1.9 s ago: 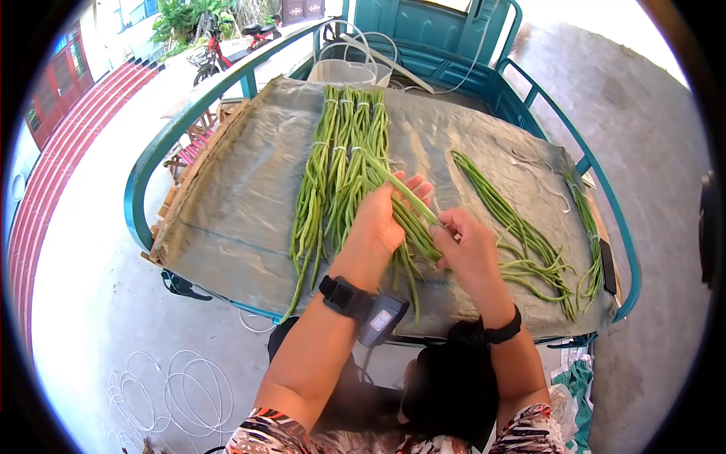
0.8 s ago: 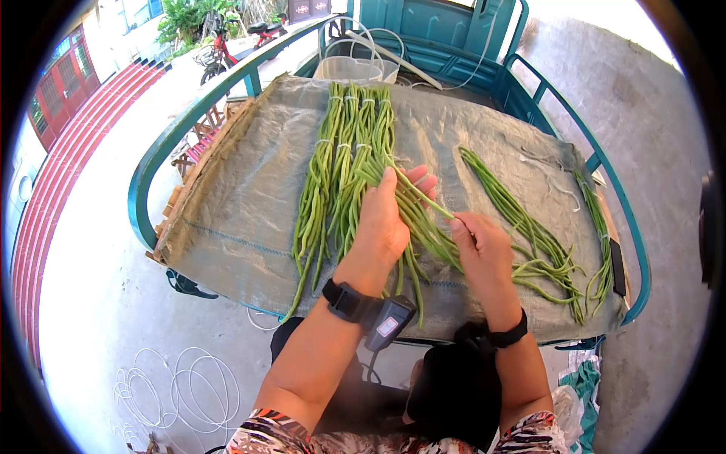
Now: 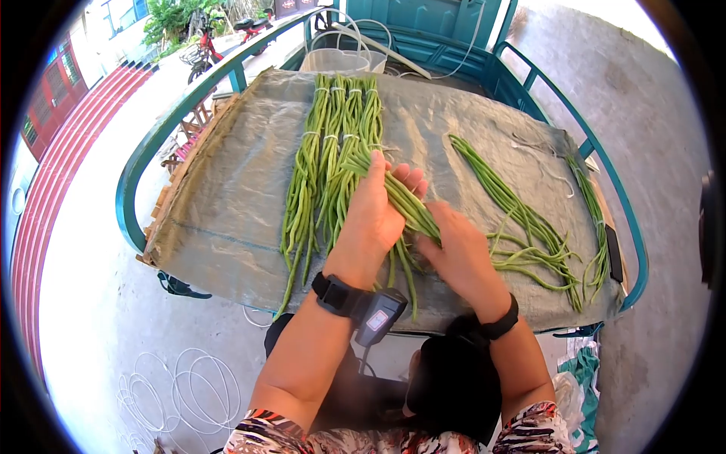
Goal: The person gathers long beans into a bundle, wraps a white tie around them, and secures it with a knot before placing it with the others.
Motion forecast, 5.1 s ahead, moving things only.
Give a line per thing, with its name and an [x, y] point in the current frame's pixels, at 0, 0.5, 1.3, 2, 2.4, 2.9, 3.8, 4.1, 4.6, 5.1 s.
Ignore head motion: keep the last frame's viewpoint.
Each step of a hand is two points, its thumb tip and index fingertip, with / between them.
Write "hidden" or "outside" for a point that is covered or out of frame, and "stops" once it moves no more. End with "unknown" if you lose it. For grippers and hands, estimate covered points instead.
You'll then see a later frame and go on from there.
bunch of long green beans: [417, 216] [430, 224] [439, 235] [432, 234] [425, 229] [427, 224] [438, 236] [428, 232] [429, 237] [422, 227]
single long green bean: hidden hidden hidden [460, 179] [430, 204] [434, 215] hidden hidden hidden hidden
few long green beans: hidden hidden hidden hidden hidden hidden hidden [498, 190] [477, 162] [433, 205]
left hand: [382, 150]/[391, 164] [372, 155]/[385, 169] [369, 162]/[384, 174] [379, 167]/[395, 169] [372, 165]/[388, 163] [376, 156]/[394, 154] [366, 164]/[379, 166] [371, 165]/[382, 165] [382, 169]/[393, 171] [378, 161]/[388, 160]
right hand: [421, 237]/[429, 206] [448, 245]/[449, 225] [539, 193]/[532, 186] [468, 183]/[464, 179] [452, 218]/[447, 209] [452, 221]/[446, 215] [530, 191]/[533, 179] [503, 193]/[504, 185] [481, 172]/[484, 166] [443, 216]/[446, 206]

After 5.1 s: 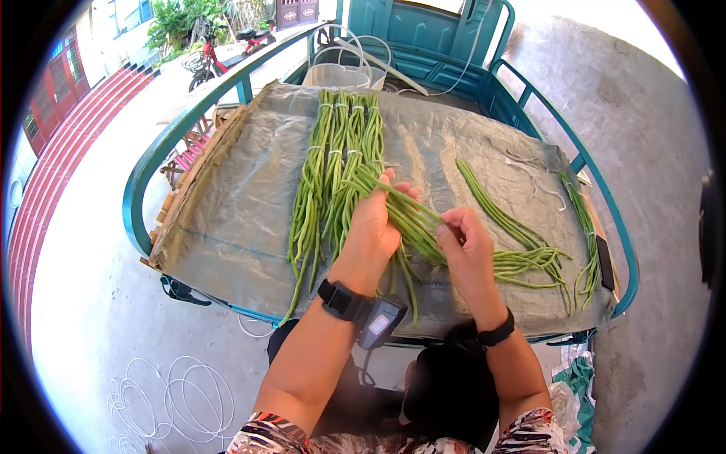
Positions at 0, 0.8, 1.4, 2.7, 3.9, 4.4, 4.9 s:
bunch of long green beans: [422, 239] [427, 235] [425, 230] [447, 230] [428, 245] [420, 245] [417, 235]
single long green bean: hidden hidden hidden hidden [492, 206] [419, 210] [426, 225]
left hand: [382, 177]/[391, 176] [386, 171]/[399, 172] [389, 168]/[400, 171] [356, 167]/[372, 183] [382, 176]/[387, 183] [388, 177]/[397, 183] [389, 171]/[395, 177]
right hand: [443, 229]/[445, 219] [448, 222]/[450, 215] [441, 223]/[442, 219] [534, 255]/[537, 244] [497, 204]/[499, 205] [428, 218]/[429, 215] [434, 234]/[436, 228]

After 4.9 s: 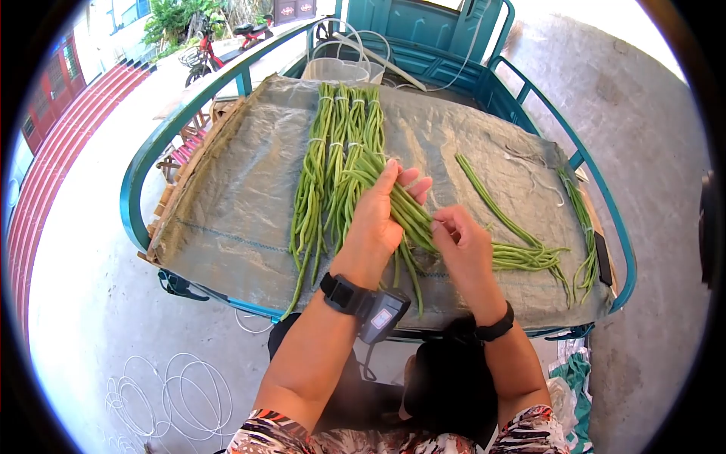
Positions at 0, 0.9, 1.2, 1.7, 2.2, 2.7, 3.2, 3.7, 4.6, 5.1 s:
bunch of long green beans: [420, 227] [435, 240] [438, 243] [437, 243] [431, 242] [430, 242] [428, 240] stops
single long green bean: hidden hidden [493, 205] [492, 203] [484, 193] [452, 200] [438, 213] [436, 216] stops
left hand: [392, 163]/[398, 169] [382, 163]/[389, 181] [385, 165]/[388, 181] [386, 167]/[390, 182] [392, 167]/[401, 175] stops
right hand: [437, 226]/[439, 221] [508, 207]/[512, 202] [492, 215]/[498, 202] [493, 211]/[498, 208] [481, 204]/[482, 198] [461, 213]/[462, 208] [449, 226]/[449, 215] [446, 229]/[445, 219] stops

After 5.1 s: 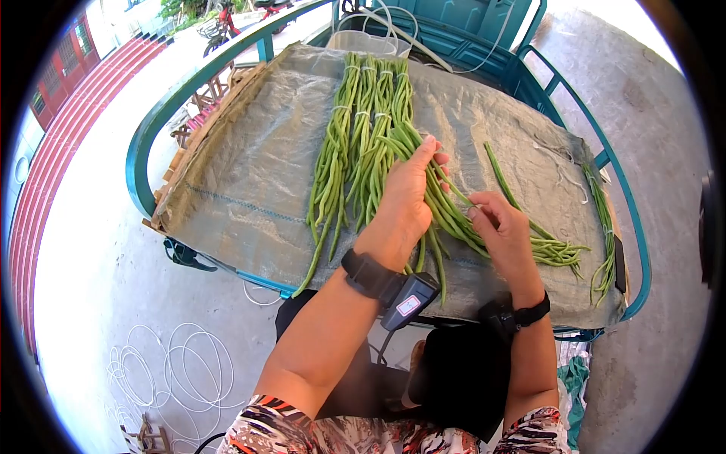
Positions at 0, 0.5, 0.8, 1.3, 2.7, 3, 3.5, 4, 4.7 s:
bunch of long green beans: [453, 219] [452, 220] [451, 220] [450, 220] [471, 221] [470, 222] [464, 226] stops
pair of long green beans: [507, 192] [507, 192] [507, 192] [507, 192] [507, 192] [520, 204] [544, 174] [500, 183] [509, 181]
left hand: [431, 141]/[436, 146] [430, 141]/[435, 147] [430, 141]/[435, 147] [430, 140]/[435, 148] [426, 133]/[430, 148] [422, 133]/[429, 145] [427, 141]/[433, 151] [429, 150]/[436, 152] [461, 170]/[455, 146]

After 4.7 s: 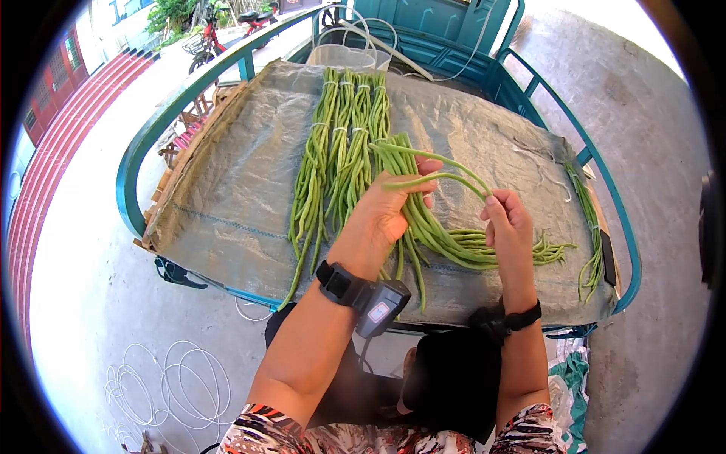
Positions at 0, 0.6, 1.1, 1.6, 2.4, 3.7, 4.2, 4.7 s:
pair of long green beans: [479, 187] [464, 196] [450, 219] hidden hidden hidden hidden hidden
left hand: [434, 179]/[428, 157] [427, 162]/[428, 154] [418, 156]/[414, 157] [417, 155]/[412, 159] [414, 154]/[412, 160] stops
right hand: [492, 198]/[486, 198] [476, 206]/[472, 204] [459, 231]/[459, 229] [456, 230]/[457, 230] [455, 232]/[456, 232] [452, 231]/[453, 232] stops

